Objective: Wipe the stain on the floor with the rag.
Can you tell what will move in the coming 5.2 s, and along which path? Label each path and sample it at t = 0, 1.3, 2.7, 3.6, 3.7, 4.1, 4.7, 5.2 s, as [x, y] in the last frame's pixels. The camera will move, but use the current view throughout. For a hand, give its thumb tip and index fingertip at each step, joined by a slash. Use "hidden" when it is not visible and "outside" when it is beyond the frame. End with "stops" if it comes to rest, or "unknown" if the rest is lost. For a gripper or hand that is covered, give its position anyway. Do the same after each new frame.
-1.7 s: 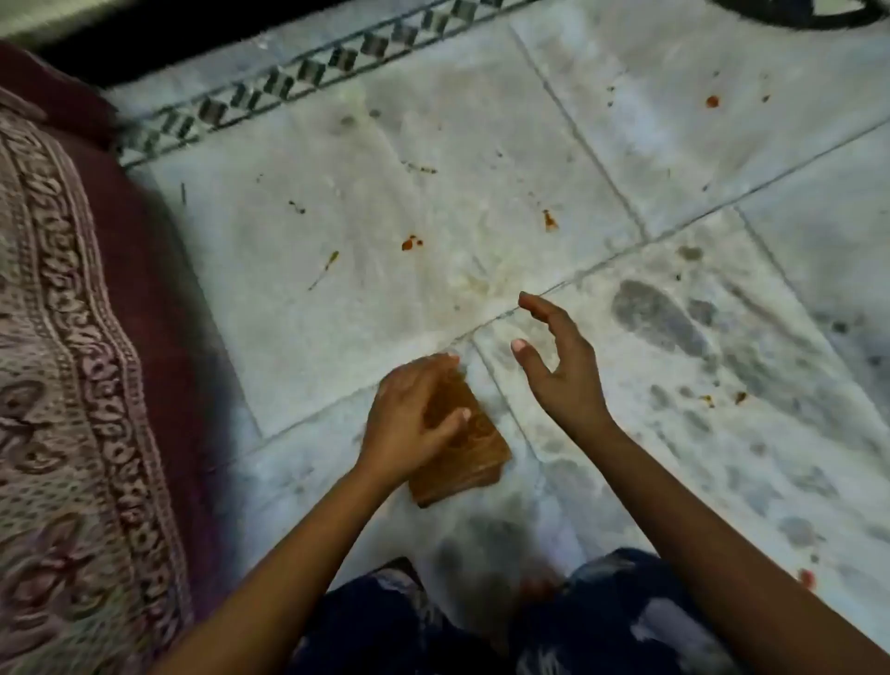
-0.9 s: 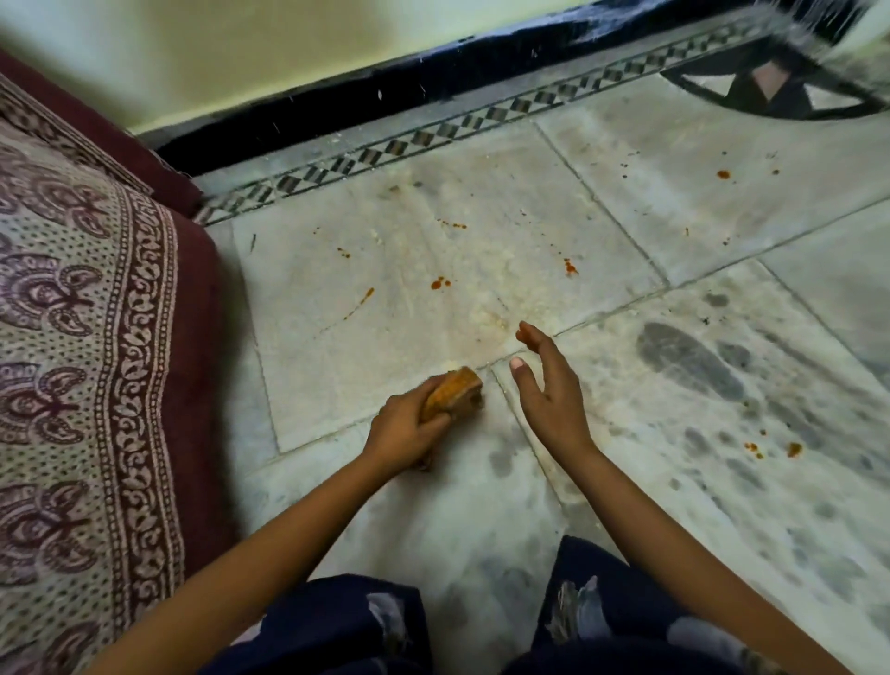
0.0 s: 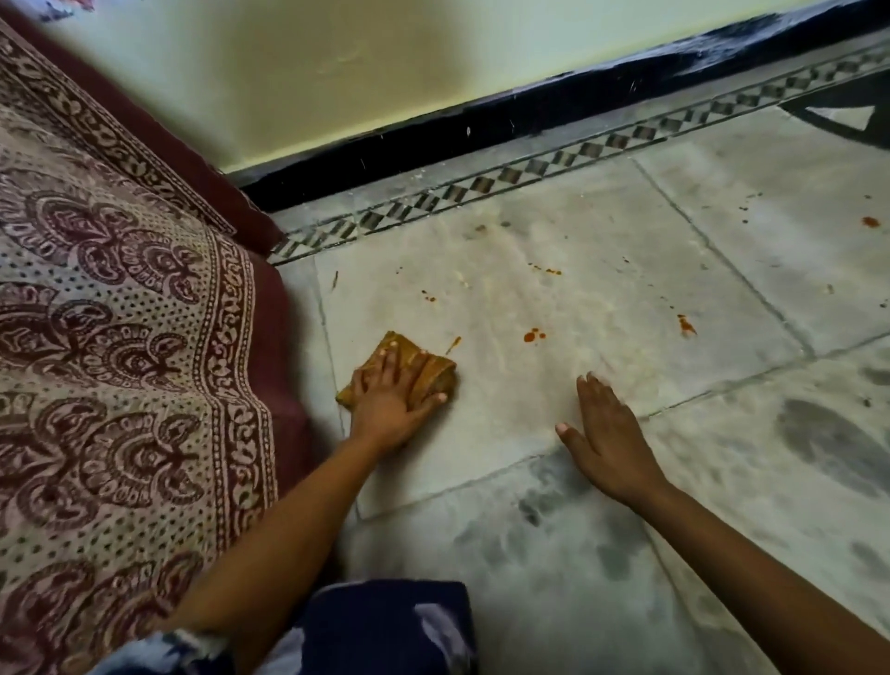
folded orange-brown rag: [396, 374] [440, 340] [411, 314] [415, 297] [394, 292] [429, 296] [442, 297] [531, 278]
left hand: [439, 394]/[423, 352] [481, 371]/[476, 324] [445, 337]/[434, 297] [449, 326]/[444, 285] [424, 310]/[414, 273] [459, 336]/[460, 285] [469, 332]/[472, 287] [553, 316]/[562, 277]
right hand: [560, 419]/[582, 372] [553, 394]/[591, 364] [562, 358]/[595, 326] [561, 357]/[594, 325] [563, 357]/[594, 326] [561, 357]/[593, 326] [582, 358]/[604, 323] [583, 365]/[605, 326]

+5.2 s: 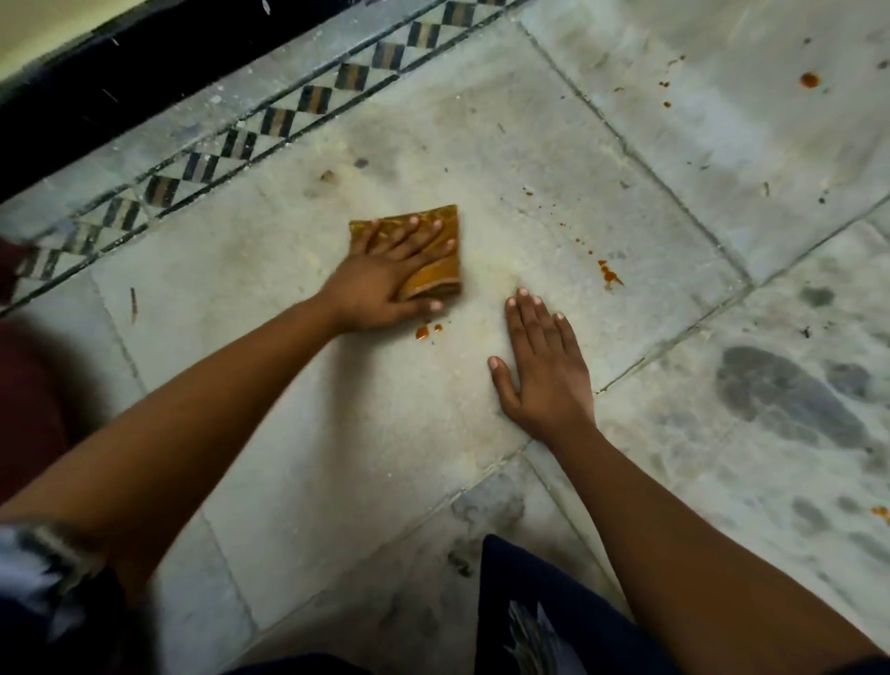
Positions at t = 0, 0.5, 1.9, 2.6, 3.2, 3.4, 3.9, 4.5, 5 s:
folded orange-brown rag: [407, 253] [383, 260] [464, 327] [427, 385] [414, 280] [448, 219] [396, 177] [457, 189] [476, 186]
left hand: [446, 305]/[449, 237] [418, 302]/[414, 233] [512, 373]/[507, 305] [460, 435]/[459, 362] [440, 324]/[438, 258] [459, 236]/[461, 189] [445, 162]/[402, 138] [470, 165]/[463, 128] [496, 189]/[493, 132]
right hand: [495, 356]/[515, 298] [495, 355]/[515, 298] [549, 367]/[577, 313] [586, 373]/[621, 322] [595, 356]/[628, 310] [616, 319]/[656, 276] [618, 293]/[660, 256] stops

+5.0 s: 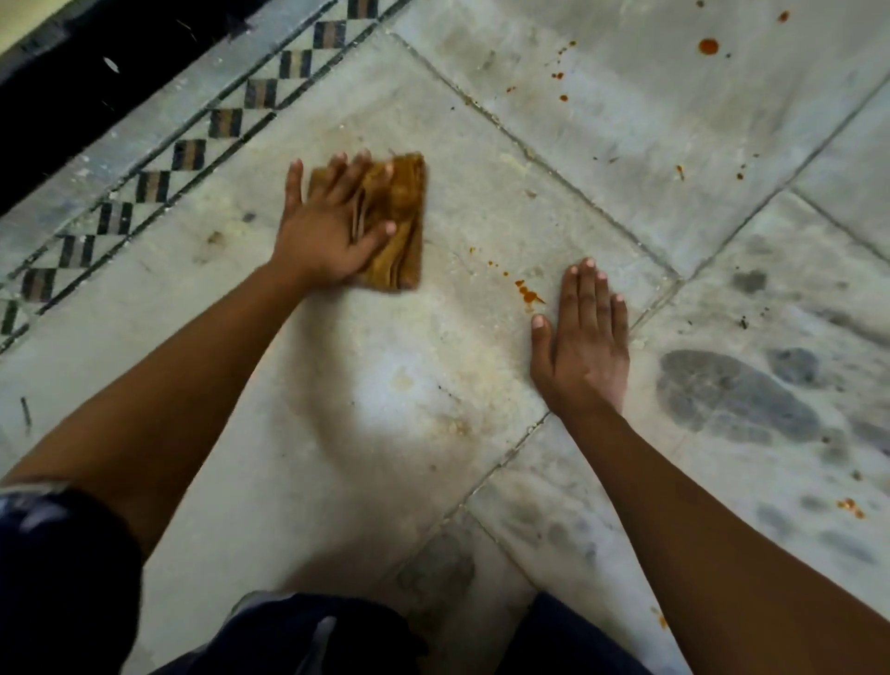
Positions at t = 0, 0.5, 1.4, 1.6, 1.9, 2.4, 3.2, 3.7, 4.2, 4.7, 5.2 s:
folded orange-brown rag: [373, 223] [399, 274] [424, 207] [431, 242] [459, 181] [501, 216] [456, 286] [459, 290] [424, 254] [350, 187] [369, 214]
left hand: [392, 223]/[381, 161] [430, 271]/[439, 232] [477, 201]/[474, 147] [481, 268]/[496, 208] [522, 188]/[508, 125] [561, 233]/[562, 165] [495, 304]/[516, 257] [510, 307]/[524, 258] [478, 270]/[482, 221] [405, 188]/[385, 140] [426, 230]/[409, 169]
right hand: [542, 314]/[580, 267] [543, 315]/[578, 266] [562, 332]/[612, 281] [562, 331]/[611, 281] [562, 333]/[611, 281] [568, 330]/[616, 281] [574, 329]/[623, 283] stops

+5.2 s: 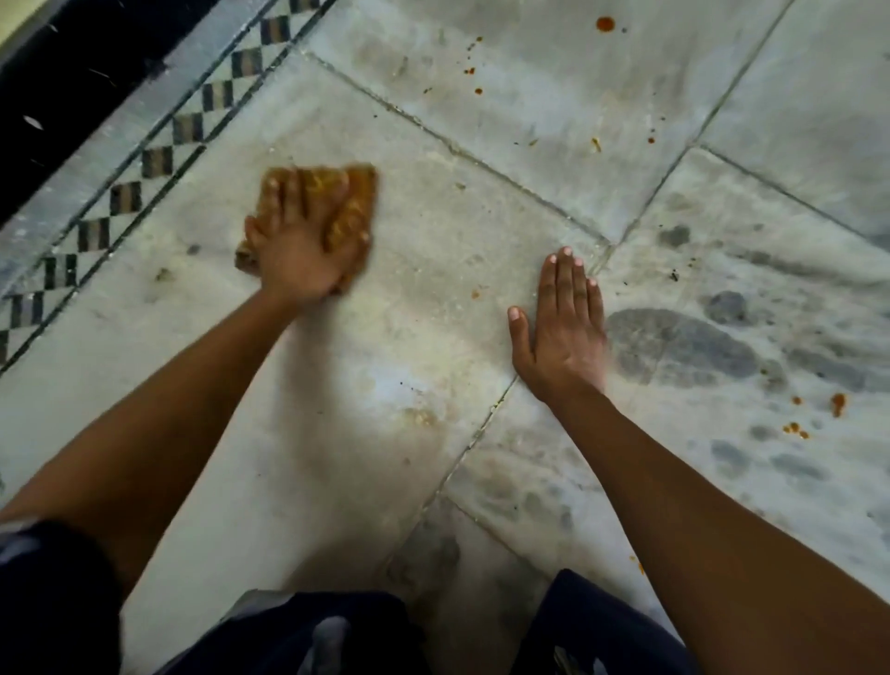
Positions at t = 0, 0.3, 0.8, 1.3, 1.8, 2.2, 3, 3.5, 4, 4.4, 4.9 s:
folded orange-brown rag: [309, 228] [418, 209] [426, 298] [429, 156] [367, 85] [375, 53] [441, 53] [436, 19] outside [406, 29] [423, 19]
left hand: [366, 235]/[341, 180] [459, 224]/[460, 165] [439, 282]/[444, 223] [425, 29]/[421, 31] outside [372, 21]/outside [501, 19]/outside [487, 16]/outside outside [448, 41]/outside [467, 27]/outside
right hand: [518, 307]/[558, 255] [521, 306]/[556, 255] [561, 313]/[595, 250] [667, 212]/[715, 117] [645, 152]/[685, 72] [588, 140]/[619, 85] [529, 123]/[561, 87] [531, 133]/[561, 104] stops

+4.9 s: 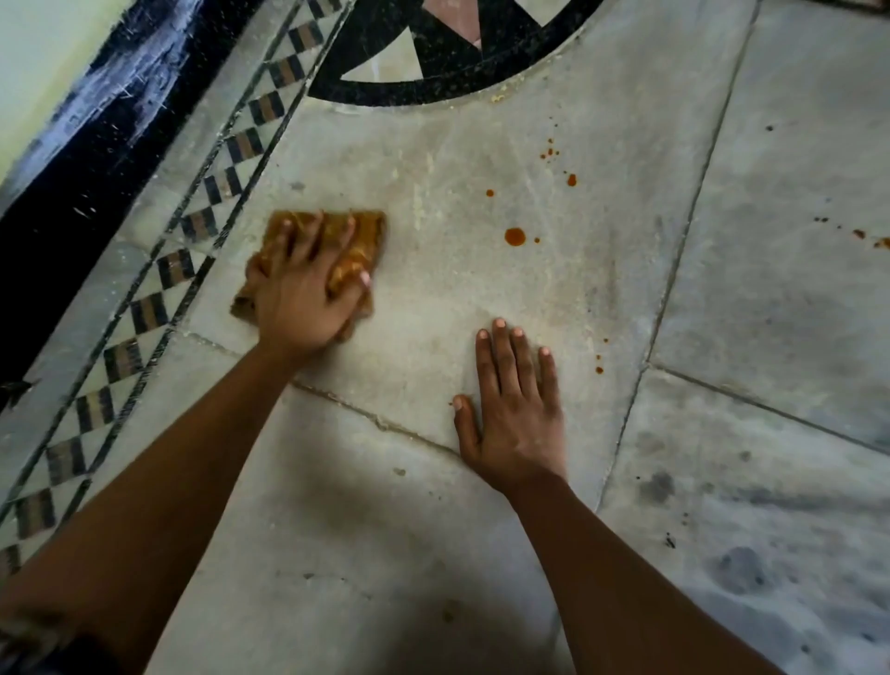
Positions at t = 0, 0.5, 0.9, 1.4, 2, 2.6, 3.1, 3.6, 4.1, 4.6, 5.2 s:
folded orange-brown rag: [311, 273] [349, 250] [469, 258] [501, 247] [521, 195] [550, 186] [562, 178] [570, 178] [583, 183] [544, 256] [556, 324]
left hand: [363, 271]/[342, 216] [399, 249]/[383, 196] [520, 262]/[521, 217] [555, 262]/[549, 210] [570, 217]/[567, 162] [571, 203]/[579, 154] [598, 206]/[607, 145] [618, 214]/[625, 149] [642, 207]/[645, 145] [607, 269]/[605, 203] [621, 340]/[620, 276]
right hand: [463, 394]/[489, 335] [463, 395]/[489, 333] [576, 337]/[599, 277] [620, 282]/[661, 228] [623, 281]/[659, 229] [624, 280]/[657, 230] [625, 279]/[664, 229] [626, 280]/[673, 231] [623, 281]/[675, 231] [635, 276]/[678, 235] [670, 312]/[705, 264]

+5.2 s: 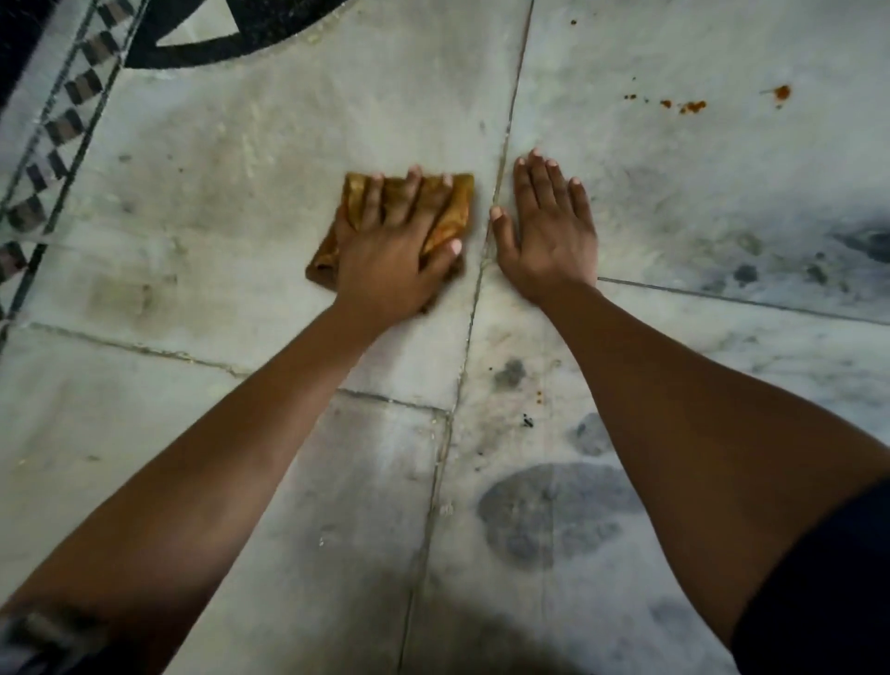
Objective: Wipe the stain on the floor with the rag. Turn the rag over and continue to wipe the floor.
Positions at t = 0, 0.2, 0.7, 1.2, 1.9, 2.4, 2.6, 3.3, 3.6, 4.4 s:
folded orange-brown rag: [394, 239] [349, 258] [323, 294] [297, 336] [249, 255] [332, 246] [221, 218] [268, 345] [448, 331] hidden
left hand: [456, 241]/[445, 180] [400, 245]/[389, 193] [373, 276]/[360, 231] [349, 324]/[328, 271] [292, 229]/[266, 191] [391, 233]/[373, 180] [272, 191]/[239, 151] [283, 312]/[270, 279] [464, 228]/[470, 231] unknown
right hand: [501, 206]/[527, 156] [502, 208]/[529, 157] [502, 206]/[530, 158] [495, 242]/[526, 188] [484, 270]/[520, 211] [483, 269]/[519, 207] [484, 270]/[519, 210] [428, 331]/[467, 277] [560, 362]/[581, 250] unknown

